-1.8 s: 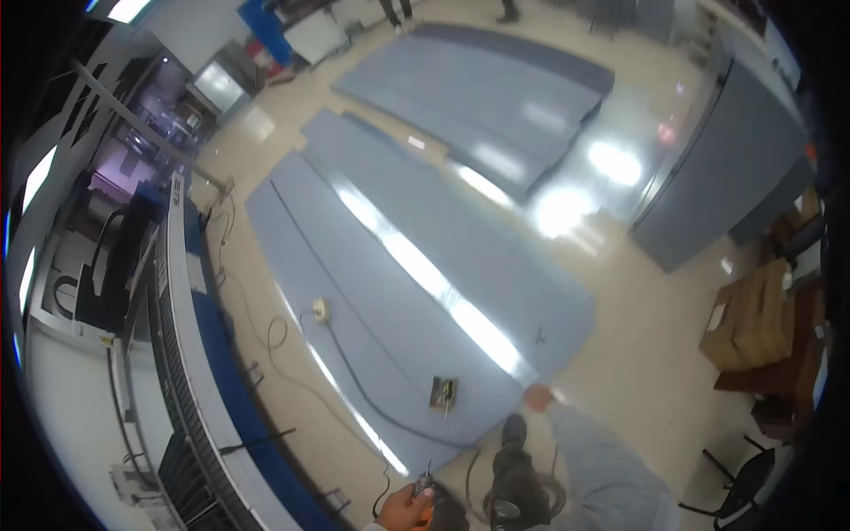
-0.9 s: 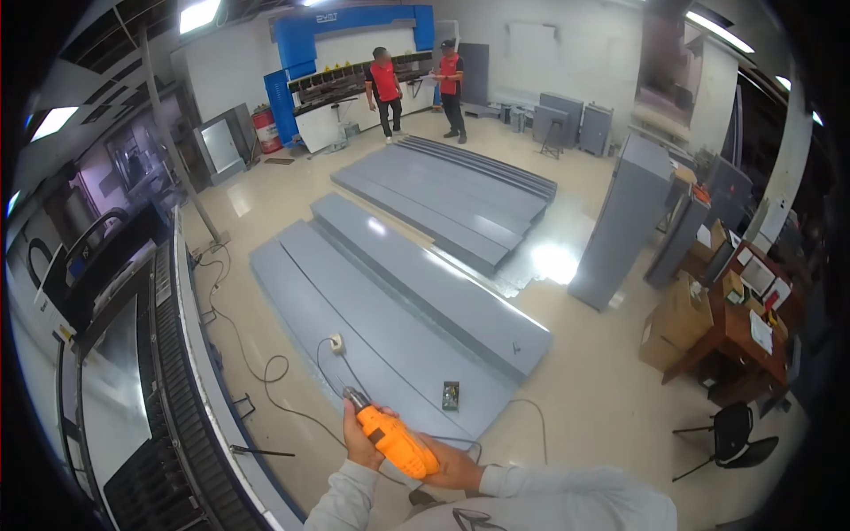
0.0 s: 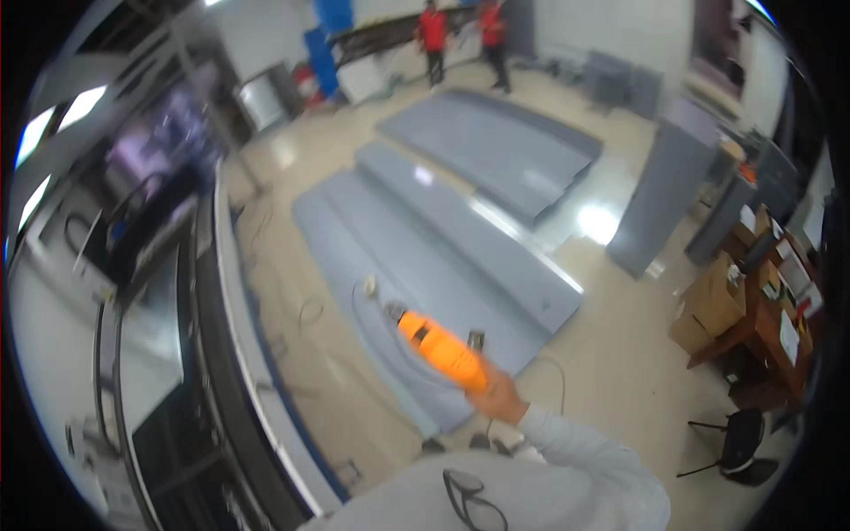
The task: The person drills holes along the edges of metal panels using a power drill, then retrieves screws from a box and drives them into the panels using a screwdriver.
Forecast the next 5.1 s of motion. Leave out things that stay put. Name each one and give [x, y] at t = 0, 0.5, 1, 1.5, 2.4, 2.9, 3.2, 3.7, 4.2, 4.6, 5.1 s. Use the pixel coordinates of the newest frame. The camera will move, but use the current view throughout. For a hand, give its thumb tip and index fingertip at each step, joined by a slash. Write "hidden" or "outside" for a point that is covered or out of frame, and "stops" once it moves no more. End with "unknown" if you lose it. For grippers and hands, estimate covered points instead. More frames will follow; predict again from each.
orange corded power drill: [442, 350] [459, 338] [447, 370] [473, 372] [433, 336] [399, 285] [387, 283] [380, 283] [362, 248] [350, 235] [342, 243]
left hand: [385, 477]/[382, 480] [383, 506]/[380, 508] [354, 449]/[352, 450] [461, 344]/[485, 343] [421, 299]/[442, 317] [396, 256]/[411, 270] [385, 252]/[400, 269] [381, 252]/[397, 268] [361, 219]/[372, 230] [356, 213]/[358, 220] [343, 216]/[348, 228]
right hand: [468, 388]/[469, 352] [477, 380]/[474, 357] [465, 412]/[473, 373] [474, 418]/[492, 388] [469, 495]/[473, 489] [403, 382]/[417, 381] [390, 381]/[408, 378] [364, 310]/[394, 281] [356, 276]/[372, 251] [339, 257]/[357, 236] [336, 263]/[351, 242]

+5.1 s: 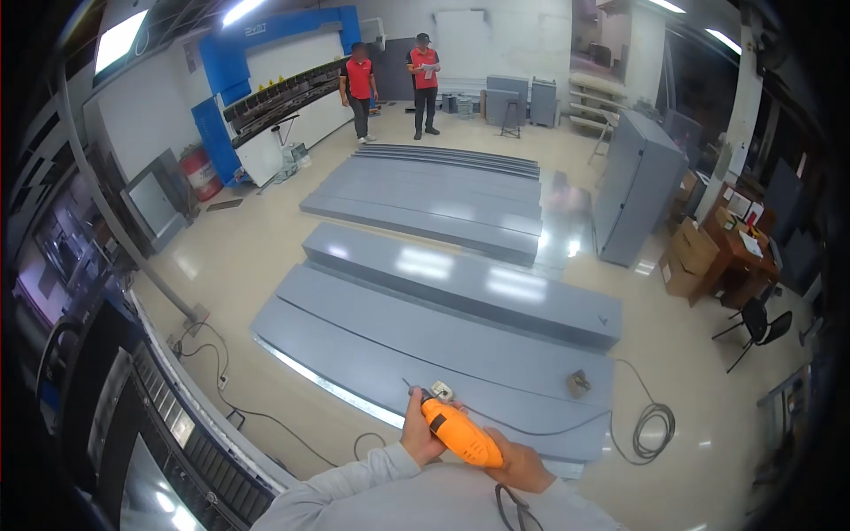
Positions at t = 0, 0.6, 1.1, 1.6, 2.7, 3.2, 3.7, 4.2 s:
orange corded power drill: [461, 434] [446, 414] [434, 412] [448, 423] [433, 432] [429, 434] [429, 427] [429, 414]
left hand: [413, 389]/[443, 405] [402, 378]/[435, 383] [394, 378]/[418, 390] [411, 389]/[434, 401] [395, 400]/[417, 411] [393, 393]/[415, 408] [385, 384]/[407, 398] [391, 369]/[414, 384]
right hand: [484, 467]/[488, 428] [474, 443]/[469, 405] [461, 437]/[455, 403] [476, 449]/[472, 416] [465, 458]/[455, 425] [458, 459]/[450, 431] [449, 466]/[452, 421] [457, 450]/[457, 408]

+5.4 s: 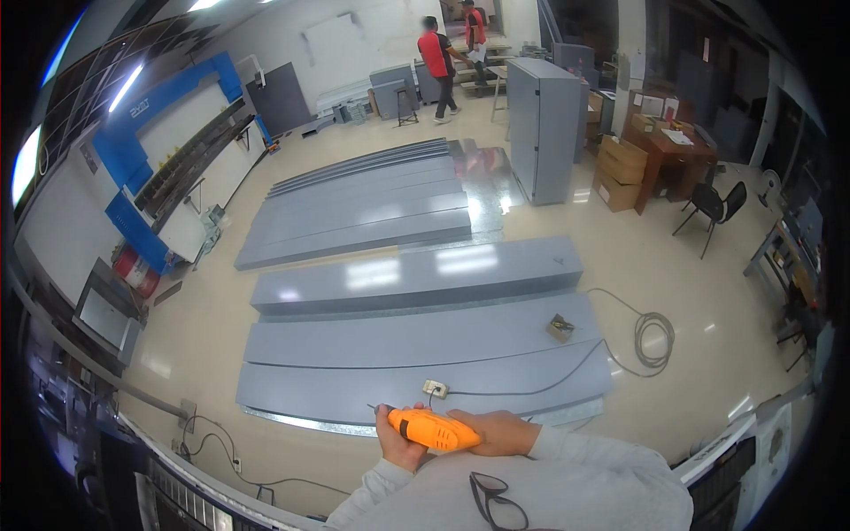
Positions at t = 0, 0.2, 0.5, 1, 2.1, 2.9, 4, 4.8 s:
orange corded power drill: [432, 430] [430, 430] [423, 432] [423, 424] [380, 410] [361, 415] [337, 421] [371, 407]
left hand: [379, 406]/[405, 410] [378, 408]/[404, 413] [371, 411]/[398, 413] [381, 399]/[408, 402] [339, 445]/[339, 450] [315, 436]/[317, 440] [314, 459]/[319, 465] [370, 387]/[380, 400]
right hand: [467, 449]/[450, 413] [464, 451]/[447, 413] [462, 447]/[440, 415] [456, 440]/[440, 406] [392, 429]/[395, 402] [368, 440]/[376, 419] [337, 445]/[348, 429] [372, 424]/[379, 409]

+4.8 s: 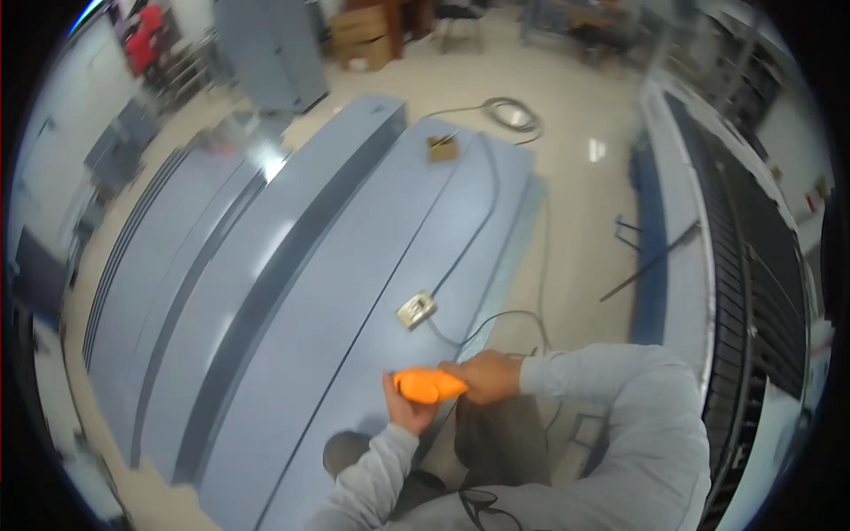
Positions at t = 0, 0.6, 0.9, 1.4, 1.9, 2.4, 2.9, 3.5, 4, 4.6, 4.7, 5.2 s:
orange corded power drill: [428, 385] [443, 396] [453, 404] [449, 401] [449, 402] [447, 402] [447, 404] [441, 402] stops
left hand: [385, 374]/[419, 367] [409, 380]/[430, 380] [424, 390]/[445, 389] [423, 390]/[439, 391] [424, 390]/[442, 386] [420, 390]/[437, 391] stops
right hand: [470, 392]/[443, 368] [475, 408]/[450, 385] [475, 414]/[453, 392] [470, 412]/[450, 390] [470, 412]/[450, 391] [469, 412]/[449, 390] [469, 414]/[450, 392] [459, 414]/[440, 394] [451, 421]/[446, 389] [459, 410]/[437, 389] stops

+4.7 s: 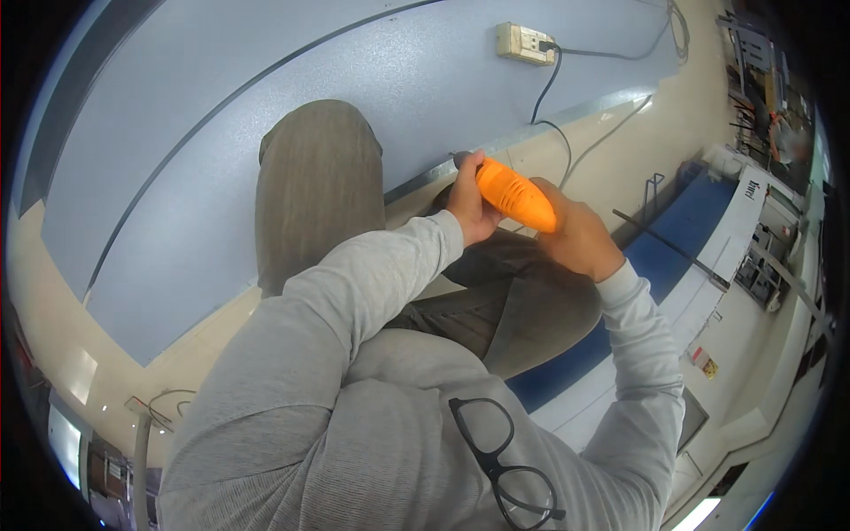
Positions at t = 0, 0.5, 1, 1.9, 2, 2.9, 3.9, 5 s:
orange corded power drill: [514, 194] [512, 195] [506, 192] [537, 210] [537, 193] [468, 17] outside outside
left hand: [480, 149]/[499, 164] [478, 148]/[498, 163] [475, 148]/[495, 163] [505, 153]/[524, 168] [502, 133]/[520, 149] outside outside outside
right hand: [545, 235]/[535, 180] [535, 234]/[530, 180] [533, 234]/[524, 178] [568, 237]/[554, 199] [568, 225]/[560, 179] [500, 57]/[484, 16] [478, 9]/outside [479, 11]/outside

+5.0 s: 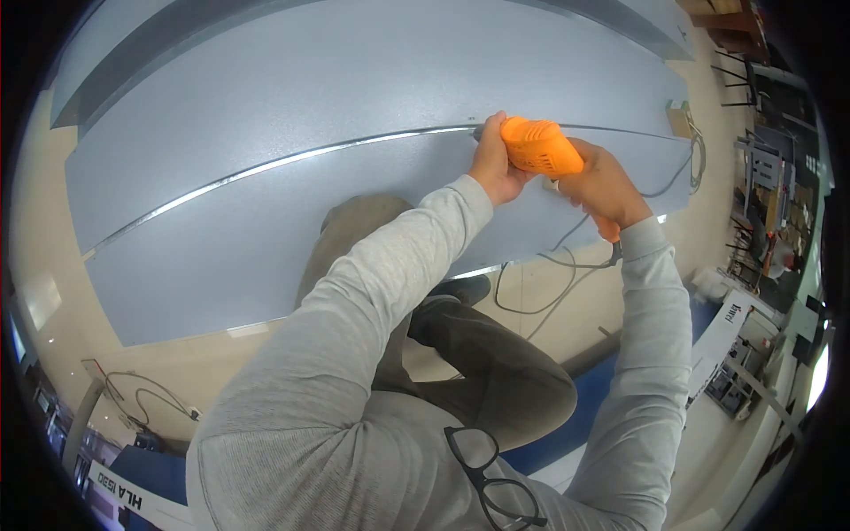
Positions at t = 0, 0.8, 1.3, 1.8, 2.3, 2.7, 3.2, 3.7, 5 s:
orange corded power drill: [538, 146] [553, 146] [545, 139] [542, 132] [541, 129] [542, 129] [540, 126] [536, 123] [579, 154]
left hand: [500, 114]/[528, 124] [517, 104]/[538, 114] [507, 100]/[528, 110] [501, 96]/[527, 107] [504, 95]/[528, 106] [502, 95]/[529, 105] [500, 95]/[530, 103] [498, 94]/[527, 101] [546, 95]/[567, 111]
right hand: [562, 186]/[551, 157] [562, 184]/[567, 156] [563, 184]/[561, 145] [561, 173]/[556, 137] [560, 170]/[556, 140] [565, 169]/[558, 142] [567, 164]/[557, 141] [559, 158]/[552, 122] [610, 193]/[589, 152]

